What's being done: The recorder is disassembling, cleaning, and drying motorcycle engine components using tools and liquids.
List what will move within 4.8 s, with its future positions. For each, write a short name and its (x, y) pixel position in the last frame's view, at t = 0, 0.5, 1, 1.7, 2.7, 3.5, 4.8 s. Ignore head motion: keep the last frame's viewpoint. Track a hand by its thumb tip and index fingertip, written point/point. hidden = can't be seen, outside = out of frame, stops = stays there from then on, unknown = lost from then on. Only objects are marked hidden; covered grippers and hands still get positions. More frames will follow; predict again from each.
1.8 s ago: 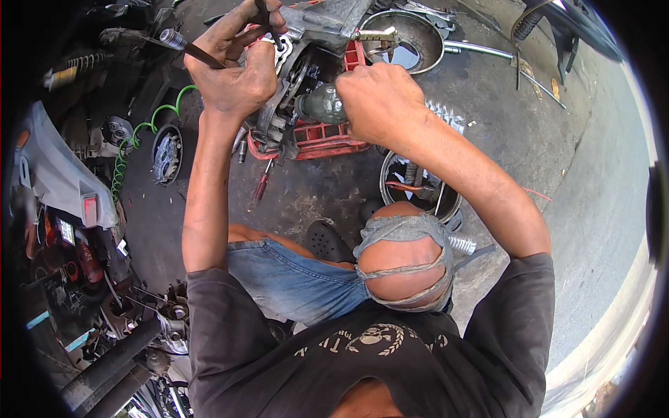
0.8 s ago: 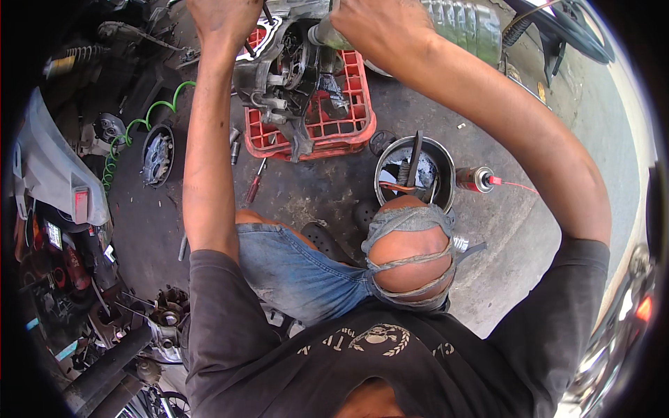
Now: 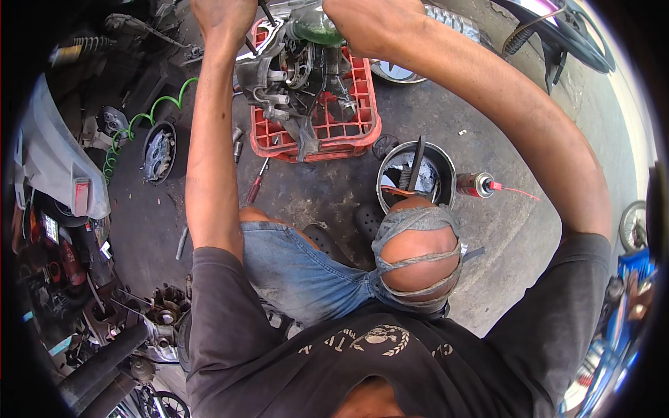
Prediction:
grey metal crankcase half with long studs: (293, 65) (290, 54) (313, 43) (289, 58) (285, 50) (283, 50) (276, 58)
clear plastic bottle of green liquid: (392, 27) (393, 55) (440, 83) (431, 93) stops
dark cloth rag: hidden hidden hidden hidden hidden (303, 84) (312, 50)
left hand: outside outside outside (207, 31)/(221, 7) (214, 23)/(229, 2) (221, 11)/(231, 2) (221, 11)/outside
right hand: (357, 22)/(360, 19) (379, 61)/(375, 47) (427, 90)/(443, 68) (462, 102)/(450, 78) unknown

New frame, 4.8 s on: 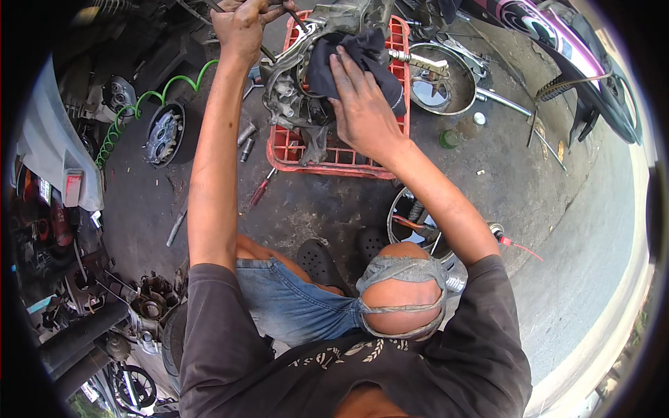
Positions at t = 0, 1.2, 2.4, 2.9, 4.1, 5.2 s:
grey metal crankcase half with long studs: (314, 65) (314, 69) (324, 52) (323, 60) (260, 56) (327, 61)
dark cloth rag: (355, 65) (364, 66) (354, 100) (359, 102) (448, 116) (377, 73)
right hand: (337, 99)/(336, 59) (343, 102)/(337, 80) (351, 148)/(339, 132) (354, 133)/(347, 126) (479, 78)/(449, 79) (354, 95)/(352, 80)

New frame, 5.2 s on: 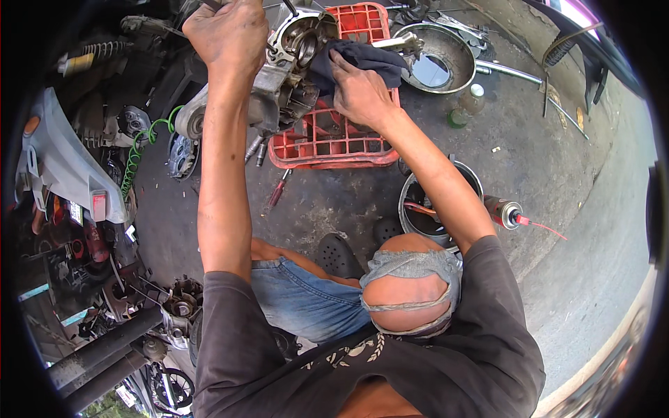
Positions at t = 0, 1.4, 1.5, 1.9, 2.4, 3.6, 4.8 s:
grey metal crankcase half with long studs: (284, 65) (316, 49) (317, 50) (324, 52) (318, 53) (315, 60) (247, 65)
dark cloth rag: (358, 63) (396, 45) (397, 49) (362, 68) (357, 56) (382, 48) hidden
metal air blow gun with green coiled hose: (400, 43) (400, 43) (400, 43) (400, 43) (400, 43) hidden (417, 43)
left hand: outside/(244, 6) outside outside outside outside outside (91, 85)/(120, 44)
right hand: (339, 88)/(336, 74) (329, 88)/(322, 60) (329, 90)/(324, 64) (343, 84)/(328, 67) (338, 86)/(329, 60) (424, 41)/(411, 31) (425, 26)/(419, 33)

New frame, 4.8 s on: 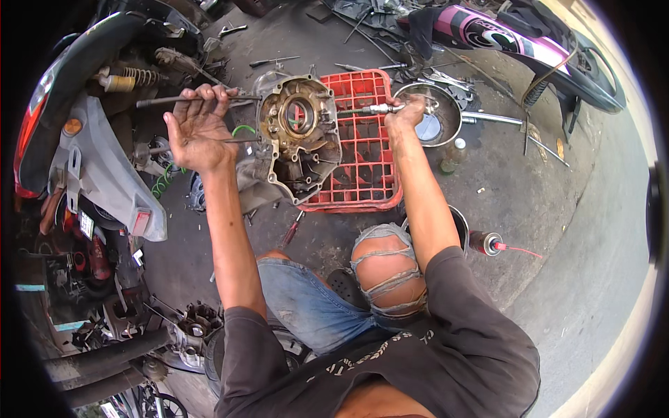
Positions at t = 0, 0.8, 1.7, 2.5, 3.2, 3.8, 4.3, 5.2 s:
grey metal crankcase half with long studs: (293, 134) (310, 100) (310, 109) (311, 105) (332, 115) (321, 105) (323, 111) (314, 120)
metal air blow gun with green coiled hose: (410, 107) (363, 124) (365, 118) (371, 101) (362, 150) (348, 147) (353, 152) (334, 161)
left hand: (162, 120)/(193, 93) (280, 26)/(297, 28) (281, 28)/(299, 31) (286, 30)/(299, 29) (339, 15)/(296, 3) (305, 12)/(260, 8) (310, 12)/(287, 10) (289, 35)/(262, 44)
right hand: (417, 91)/(412, 97) (343, 119)/(353, 135) (350, 111)/(362, 125) (351, 88)/(356, 102) (349, 141)/(351, 149) (333, 140)/(342, 150) (341, 152)/(353, 164) (327, 151)/(337, 159)

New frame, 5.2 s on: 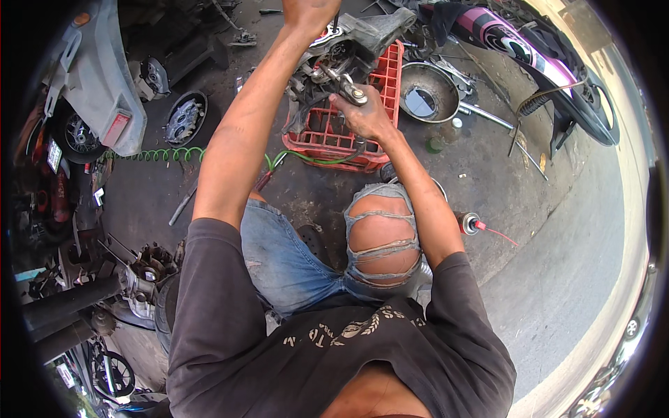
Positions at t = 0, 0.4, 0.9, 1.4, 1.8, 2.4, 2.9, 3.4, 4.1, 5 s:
grey metal crankcase half with long studs: (340, 54) (342, 57) (335, 53) (324, 61) (323, 61) (312, 66) (303, 62) (318, 65) (332, 53) (346, 55)
metal air blow gun with green coiled hose: (352, 93) (353, 100) (354, 111) (367, 111) (346, 111) (371, 89) (349, 93) (387, 86) (400, 99) (405, 114)
left hand: outside outside outside outside outside outside outside (295, 1)/(297, 4) outside (276, 2)/outside
right hand: (338, 90)/(345, 102) (329, 109)/(340, 119) (342, 116)/(346, 123) (353, 123)/(359, 130) (326, 123)/(336, 130) (352, 88)/(354, 102) (334, 89)/(330, 98) (373, 76)/(366, 90) (381, 96)/(377, 100) (399, 105)/(400, 103)

